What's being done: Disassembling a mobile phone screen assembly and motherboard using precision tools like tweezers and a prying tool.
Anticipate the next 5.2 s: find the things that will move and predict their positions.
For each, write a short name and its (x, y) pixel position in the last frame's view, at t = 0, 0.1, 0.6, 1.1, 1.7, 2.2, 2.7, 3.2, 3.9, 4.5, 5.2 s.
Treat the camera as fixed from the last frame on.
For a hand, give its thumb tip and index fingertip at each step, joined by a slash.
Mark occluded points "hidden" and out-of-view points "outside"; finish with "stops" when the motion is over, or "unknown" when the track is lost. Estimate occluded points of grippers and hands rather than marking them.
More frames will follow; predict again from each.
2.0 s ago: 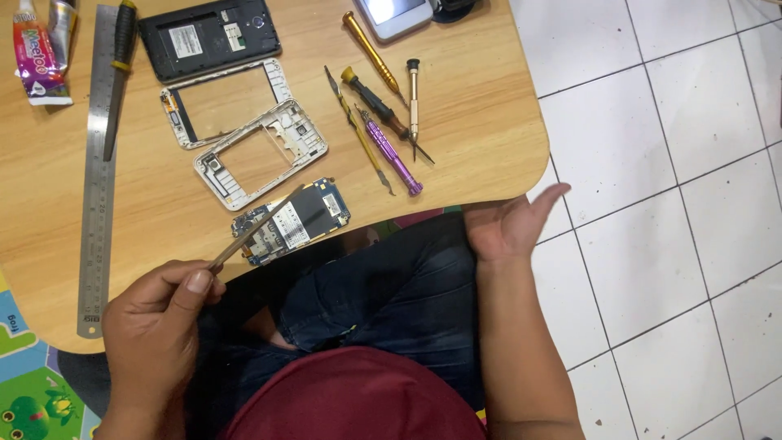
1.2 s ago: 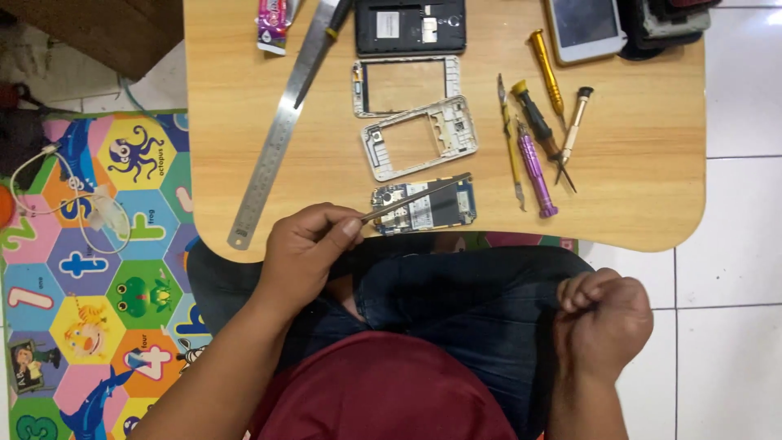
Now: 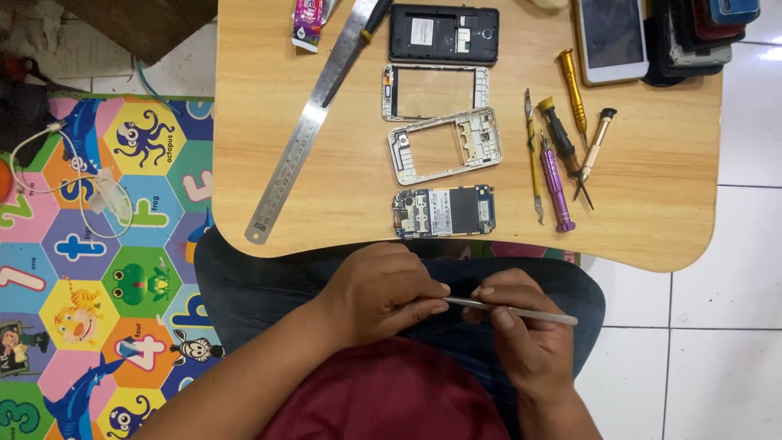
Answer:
metal tweezers: (507, 310) (510, 308) (537, 276) (495, 328) (514, 265) (512, 258) (508, 248) (506, 246) (555, 273) (508, 294) hidden
phone motherboard and screen assembly: (444, 211) (444, 211) (444, 211) (444, 211) (444, 211) (453, 223) (451, 224) (447, 219) (446, 225) (448, 229) (438, 214)
left hand: (447, 305)/(446, 295) (444, 300)/(436, 289) (409, 245)/(409, 193) (431, 314)/(436, 307) (410, 244)/(399, 190) (411, 240)/(403, 207) (409, 233)/(404, 211) (405, 238)/(399, 216) (402, 233)/(400, 208) (399, 229)/(410, 219) (399, 232)/(401, 201)
right hand: (498, 310)/(483, 298) (510, 313)/(496, 302) (518, 282)/(532, 271) (470, 331)/(474, 323) (498, 260)/(505, 256) (498, 254)/(504, 250) (495, 244)/(502, 242) (494, 241)/(493, 238) (532, 266)/(544, 262) (487, 289)/(493, 276) (527, 254)/(512, 255)

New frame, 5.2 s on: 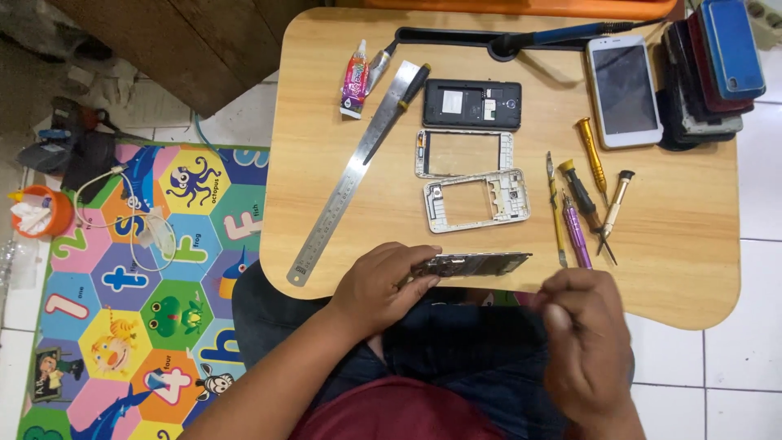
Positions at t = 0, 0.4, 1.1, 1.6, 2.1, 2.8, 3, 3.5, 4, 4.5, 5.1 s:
metal tweezers: hidden hidden hidden hidden hidden hidden hidden (616, 287) (556, 254) (506, 227) (626, 257)
left hand: (434, 280)/(436, 251) (435, 279)/(438, 249) (436, 267)/(431, 242) (419, 246)/(419, 219) (433, 279)/(441, 224) (438, 291)/(446, 234) (443, 296)/(445, 239) (447, 294)/(447, 234) (443, 247)/(441, 207) (443, 245)/(441, 207) (432, 239)/(434, 213)
right hand: (560, 308)/(544, 308) (502, 273)/(492, 246) (484, 262)/(486, 251) (497, 270)/(490, 238) (511, 268)/(505, 240) (522, 265)/(514, 232) (555, 270)/(546, 250) (614, 290)/(596, 271) (573, 273)/(558, 247) (517, 236)/(502, 201) (617, 255)/(615, 234)

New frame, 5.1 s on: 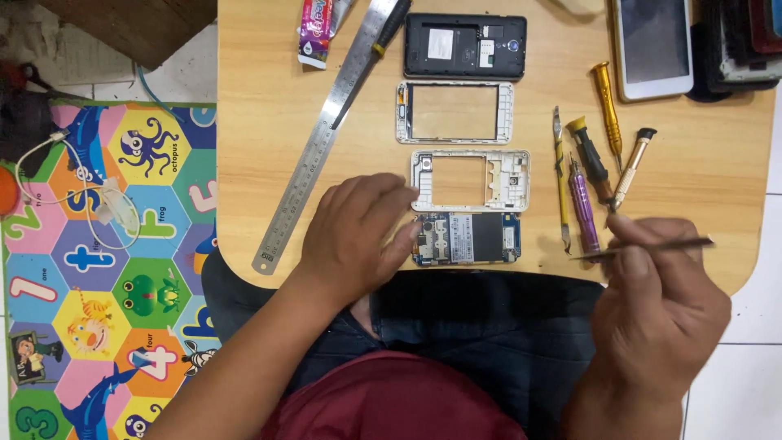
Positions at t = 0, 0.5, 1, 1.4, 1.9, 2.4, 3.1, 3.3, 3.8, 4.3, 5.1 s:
metal tweezers: (643, 248) (567, 317) (527, 372) (511, 389) (539, 361) (535, 341) (533, 355) (532, 356) (545, 369) (552, 364) (553, 351)
phone motherboard and screen assembly: (466, 238) (466, 238) (466, 238) (466, 238) (466, 238) (476, 236) (476, 239) (482, 231) (500, 237) (502, 244) (502, 244)
white phone midframe: (469, 181) (469, 181) (469, 181) (469, 181) (469, 181) (472, 179) (476, 189) (482, 175) (486, 158) stops
left hand: (413, 225)/(415, 194) (466, 313)/(471, 278) (464, 375)/(474, 346) (464, 383)/(467, 374) (427, 313)/(427, 295) (438, 282)/(445, 240) (443, 276)/(445, 261) (444, 278)/(451, 253) (458, 268)/(466, 251) (464, 275)/(468, 255) (460, 283)/(468, 255)
right hand: (632, 246)/(630, 218) (549, 322)/(555, 303) (500, 375)/(500, 354) (486, 397)/(488, 375) (521, 359)/(516, 357) (514, 334)/(521, 326) (513, 345)/(520, 338) (513, 346)/(520, 338) (526, 356)/(533, 348) (530, 348)/(540, 339) (533, 332)/(543, 323)

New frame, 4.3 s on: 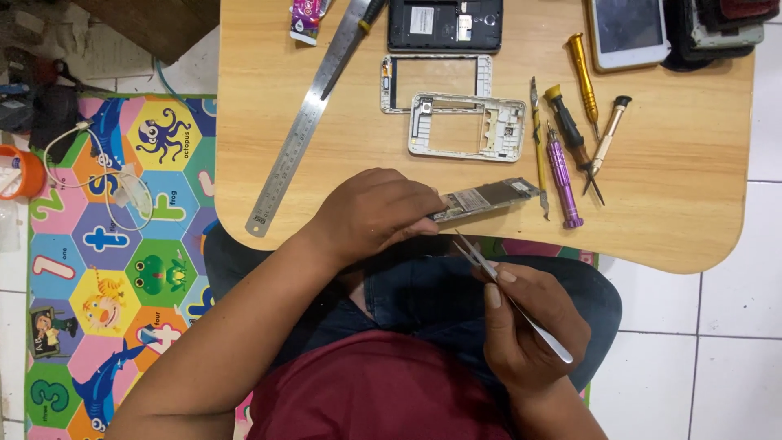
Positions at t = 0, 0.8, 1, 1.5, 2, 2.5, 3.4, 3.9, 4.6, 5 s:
metal tweezers: (513, 298) (517, 288) (519, 282) (520, 280) (547, 280) (542, 280) (545, 275) (584, 248) (513, 181) (516, 188)
phone motherboard and screen assembly: (479, 202) (478, 202) (478, 194) (481, 198) (481, 206) (483, 207) (477, 196) (462, 180) (450, 171) (449, 188)
left hand: (438, 225)/(442, 205) (434, 232)/(441, 206) (425, 221)/(440, 205) (423, 223)/(439, 203) (428, 230)/(440, 212) (428, 231)/(440, 215) (421, 215)/(438, 197) (399, 167)/(416, 167) (381, 155)/(401, 155) (388, 169)/(407, 168)
right hand: (494, 286)/(502, 274) (498, 272)/(507, 262) (502, 268)/(510, 259) (500, 265)/(504, 258) (530, 267)/(532, 260) (523, 265)/(522, 261) (529, 262)/(533, 253) (559, 217)/(567, 212) (512, 200)/(499, 182) (642, 148)/(648, 170)

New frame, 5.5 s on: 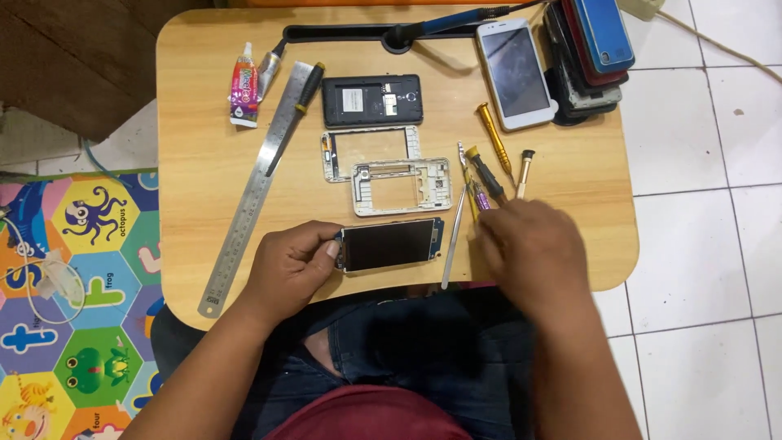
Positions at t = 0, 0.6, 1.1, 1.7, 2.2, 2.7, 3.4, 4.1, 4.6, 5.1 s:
phone motherboard and screen assembly: (389, 244) (375, 248) (397, 260) (397, 264) (404, 259) (401, 258) (400, 257) (401, 257) (399, 256) (396, 253)
yellow-handled prying tool: (470, 199) (484, 192) (536, 278) (502, 296) (510, 269) (557, 319) (553, 277) (541, 281) stops
left hand: (330, 242)/(350, 239) (317, 244)/(338, 240) (347, 261)/(358, 250) (344, 278)/(366, 257) (356, 275)/(366, 261) (354, 274)/(364, 265) (356, 272)/(363, 264) (360, 279)/(364, 267) (362, 278)/(360, 268) (359, 272)/(360, 265)
right hand: (480, 228)/(481, 221) (484, 224)/(490, 188) (510, 279)/(525, 271) (456, 283)/(481, 283) (468, 292)/(516, 248) (528, 319)/(520, 290) (502, 262)/(498, 258) (479, 261)/(489, 262) (470, 262)/(482, 263) (470, 259)/(482, 260)

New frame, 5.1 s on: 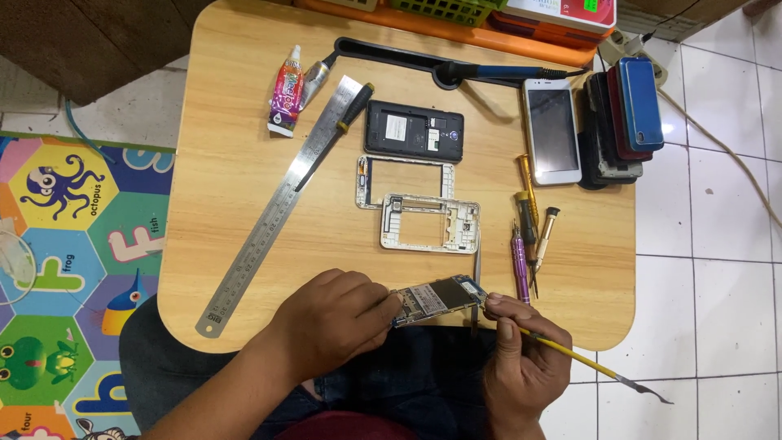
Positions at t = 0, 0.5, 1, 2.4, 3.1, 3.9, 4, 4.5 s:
yellow-handled prying tool: (572, 354) (570, 348) (578, 303) (533, 306) (528, 357) (515, 366) (516, 367) (520, 361)
left hand: (389, 314)/(392, 307) (386, 313)/(396, 304) (390, 309)/(393, 303) (390, 310)/(397, 300) (389, 310)/(391, 301) (407, 315)/(420, 296) stops
right hand: (507, 318)/(520, 321) (493, 311)/(522, 314) (497, 290)/(521, 291) (463, 308)/(491, 304) (464, 314)/(478, 329) (452, 316)/(465, 331) (453, 317)/(473, 335) (448, 315)/(475, 333)

